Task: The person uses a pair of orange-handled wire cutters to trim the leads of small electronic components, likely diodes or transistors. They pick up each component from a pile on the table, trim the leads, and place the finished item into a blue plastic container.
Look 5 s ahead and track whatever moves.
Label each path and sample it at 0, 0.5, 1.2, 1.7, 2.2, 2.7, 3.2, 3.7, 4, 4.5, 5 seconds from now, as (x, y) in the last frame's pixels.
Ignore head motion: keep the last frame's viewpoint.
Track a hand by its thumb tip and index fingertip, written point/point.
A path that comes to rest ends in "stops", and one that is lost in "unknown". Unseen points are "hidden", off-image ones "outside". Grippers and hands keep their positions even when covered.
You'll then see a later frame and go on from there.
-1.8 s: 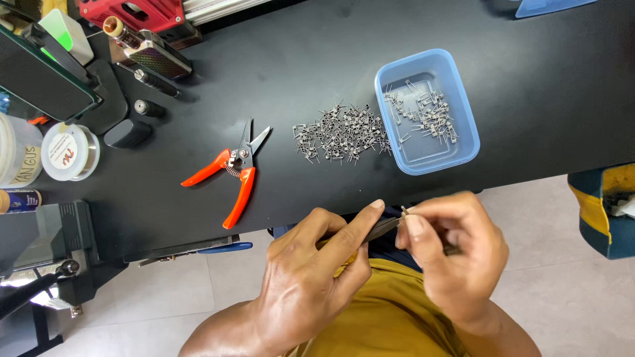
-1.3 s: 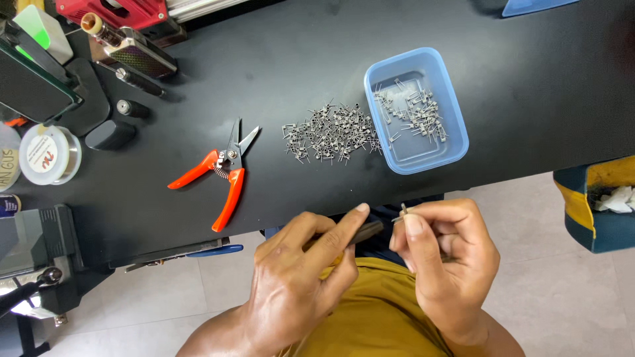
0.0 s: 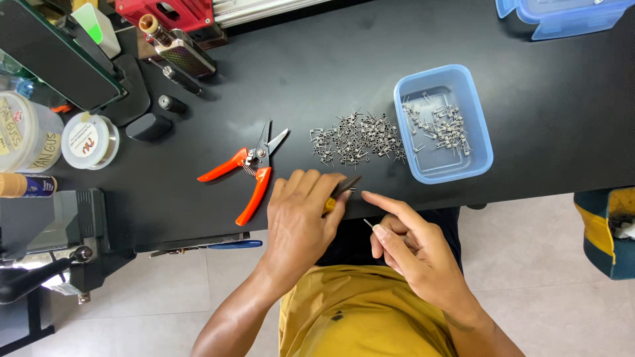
yellow-handled pliers: (333, 199) (303, 201) (329, 228) (355, 233) (362, 251) (361, 246) (369, 254) (368, 254) (363, 250) (328, 224) (321, 202)
black-handled metal rod tool: (376, 230) (384, 219) (385, 214) (414, 221) (437, 251) (432, 244) (426, 246) (438, 264) (444, 256) (463, 222) (373, 212)
small metal coil with leads: hidden hidden (369, 222) (391, 207) (403, 220) (405, 221) (413, 231) (417, 236) (414, 229) (444, 198) hidden
left hand: (344, 191)/(341, 182) (306, 197)/(315, 182) (362, 221)/(364, 223) (363, 232)/(375, 199) (365, 247)/(376, 216) (373, 246)/(381, 212) (368, 243)/(389, 218) (359, 242)/(387, 223) (353, 240)/(383, 217) (334, 221)/(344, 192) (331, 193)/(325, 190)
right hand: (377, 231)/(362, 195) (387, 221)/(374, 210) (376, 225)/(371, 211) (402, 214)/(402, 208) (412, 227)/(417, 218) (418, 231)/(411, 223) (424, 236)/(415, 230) (427, 229)/(418, 242) (420, 235)/(432, 227) (453, 203)/(451, 205) (375, 212)/(356, 190)

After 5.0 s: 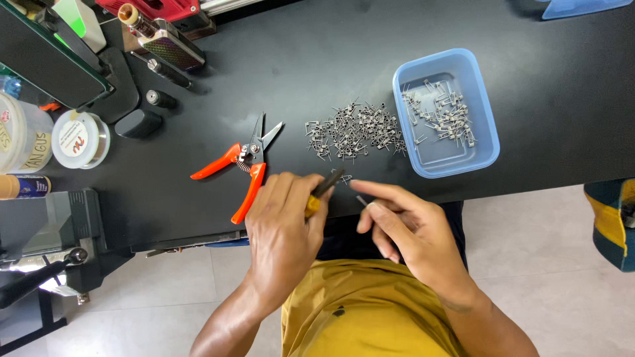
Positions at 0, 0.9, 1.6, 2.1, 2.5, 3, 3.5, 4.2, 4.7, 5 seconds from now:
yellow-handled pliers: (316, 198) (350, 237) (359, 252) (353, 249) (350, 247) (364, 252) (359, 250) (318, 193) (318, 213) (328, 218)
black-handled metal rod tool: (371, 208) (429, 240) (442, 255) (436, 261) (424, 233) (430, 262) (449, 251) (466, 188) (377, 217) (409, 235)
small metal coil with leads: hidden (391, 208) (407, 220) (403, 227) (412, 215) (408, 228) (413, 221) hidden hidden hidden
left hand: (327, 189)/(320, 186) (356, 236)/(368, 200) (367, 250)/(381, 216) (364, 249)/(383, 220) (356, 244)/(368, 213) (362, 246)/(386, 221) (356, 237)/(379, 214) (326, 186)/(327, 174) (348, 210)/(351, 214) (360, 215)/(361, 223)
right hand: (374, 208)/(353, 185) (396, 213)/(405, 208) (412, 227)/(425, 221) (416, 227)/(409, 233) (424, 227)/(418, 217) (422, 231)/(417, 230) (421, 224)/(426, 220) (467, 187)/(476, 150) (370, 221)/(366, 214) (374, 224)/(373, 204)

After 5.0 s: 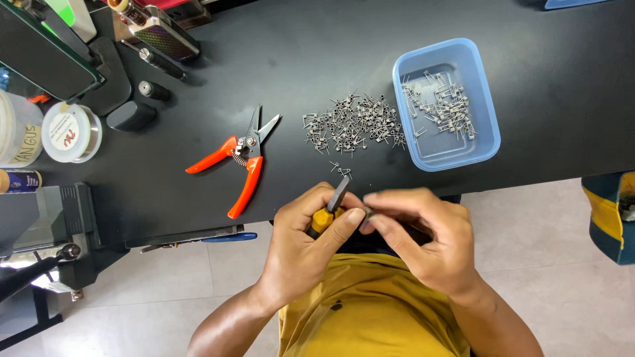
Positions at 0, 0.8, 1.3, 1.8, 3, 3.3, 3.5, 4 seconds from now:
yellow-handled pliers: (326, 213) (359, 245) (358, 246) (362, 250) (327, 240) (223, 180) (222, 196) (363, 288)
black-handled metal rod tool: (409, 230) (440, 242) (428, 260) (420, 240) (448, 257) (444, 262) (444, 270) (443, 254)
orange-handled wire cutters: (242, 155) (242, 155) (242, 155) (242, 155) (242, 155) (244, 155) (248, 165) (394, 267)
small metal coil with leads: (366, 211) (403, 211) (405, 219) (408, 224) (420, 232) (432, 245) (448, 236) (471, 215)
left hand: (359, 210)/(360, 218) (363, 239)/(374, 207) (368, 243)/(380, 210) (366, 239)/(384, 211) (329, 238)/(344, 206) (269, 183)/(212, 140) (254, 186)/(236, 157) (407, 303)/(401, 238)
right hand: (374, 219)/(372, 199) (413, 217)/(422, 211) (417, 227)/(412, 226) (418, 232)/(412, 226) (431, 238)/(428, 237) (446, 255)/(442, 254) (458, 239)/(452, 240) (468, 222)/(468, 232)

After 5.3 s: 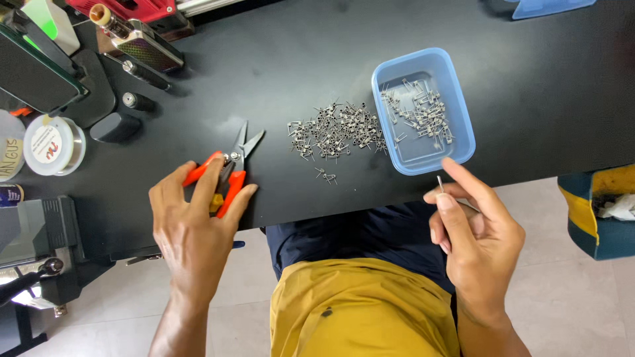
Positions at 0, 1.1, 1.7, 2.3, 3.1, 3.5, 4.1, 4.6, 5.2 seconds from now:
yellow-handled pliers: (216, 200) (305, 222) (319, 221) (349, 238) (345, 246) (349, 250) (351, 254) (341, 254) (318, 191)
black-handled metal rod tool: (443, 194) (385, 228) (414, 235) (427, 243) (412, 239) (406, 239) (425, 260) (434, 257) (409, 213)
small metal coil with leads: hidden (345, 213) (371, 211) (388, 206) (390, 220) (394, 226) (403, 233) (402, 230) hidden
left hand: (249, 185)/(220, 158) (333, 212)/(336, 210) (349, 223)/(346, 201) (354, 234)/(365, 201) (353, 242)/(359, 211) (347, 236)/(368, 216) (350, 246)/(371, 223) (331, 244)/(361, 221) (322, 188)/(323, 177)
right hand: (443, 196)/(447, 163) (353, 224)/(360, 205) (378, 214)/(379, 204) (396, 215)/(402, 205) (398, 226)/(393, 221) (408, 234)/(402, 226) (413, 224)/(406, 238) (413, 230)/(410, 232) (388, 204)/(378, 175)

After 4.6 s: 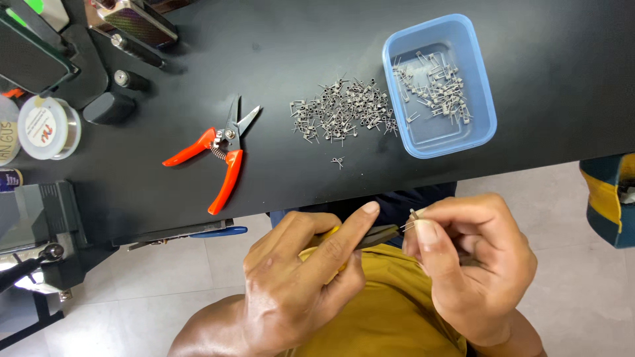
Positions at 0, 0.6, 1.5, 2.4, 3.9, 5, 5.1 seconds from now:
yellow-handled pliers: (347, 244) (323, 176) (346, 220) (349, 238) (353, 238) (348, 227) (354, 236)
black-handled metal rod tool: (449, 248) (421, 200) (412, 217) (428, 248) (439, 243) (404, 225) (408, 225)
small metal coil with leads: hidden hidden (383, 196) (396, 214) (403, 214) hidden hidden
small metal coil with leads: hidden hidden (339, 163) (339, 163) (339, 163) (373, 192) (383, 198)
left hand: (336, 233)/(369, 210) (327, 173)/(328, 161) (351, 221)/(362, 183) (354, 229)/(373, 200) (345, 230)/(371, 203) (361, 196)/(364, 190) (346, 210)/(373, 198)
right hand: (426, 219)/(422, 221) (398, 191)/(387, 159) (392, 206)/(396, 198) (410, 215)/(404, 222) (411, 223)/(421, 213) (389, 200)/(368, 176) (390, 202)/(374, 185)

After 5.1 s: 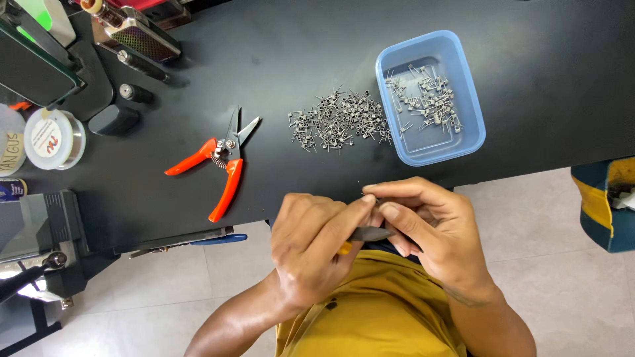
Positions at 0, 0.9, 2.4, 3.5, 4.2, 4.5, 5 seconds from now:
yellow-handled pliers: (349, 240) (350, 244) (357, 249) (329, 228) (287, 178) (303, 188) (292, 182)
black-handled metal rod tool: (402, 228) (429, 237) (427, 241) (441, 213) (392, 189) (383, 190) (379, 193)
small metal coil with leads: (377, 202) (395, 207) (399, 219) (427, 193) hidden hidden hidden
left hand: (342, 215)/(367, 202) (357, 235)/(367, 201) (357, 235)/(375, 210) (331, 222)/(345, 192) (285, 179)/(296, 150) (306, 194)/(317, 161) (303, 176)/(297, 167)
right hand: (384, 206)/(369, 190) (405, 215)/(412, 203) (407, 225)/(409, 222) (439, 194)/(438, 201) (390, 189)/(379, 168) (384, 191)/(370, 173) (379, 194)/(366, 177)

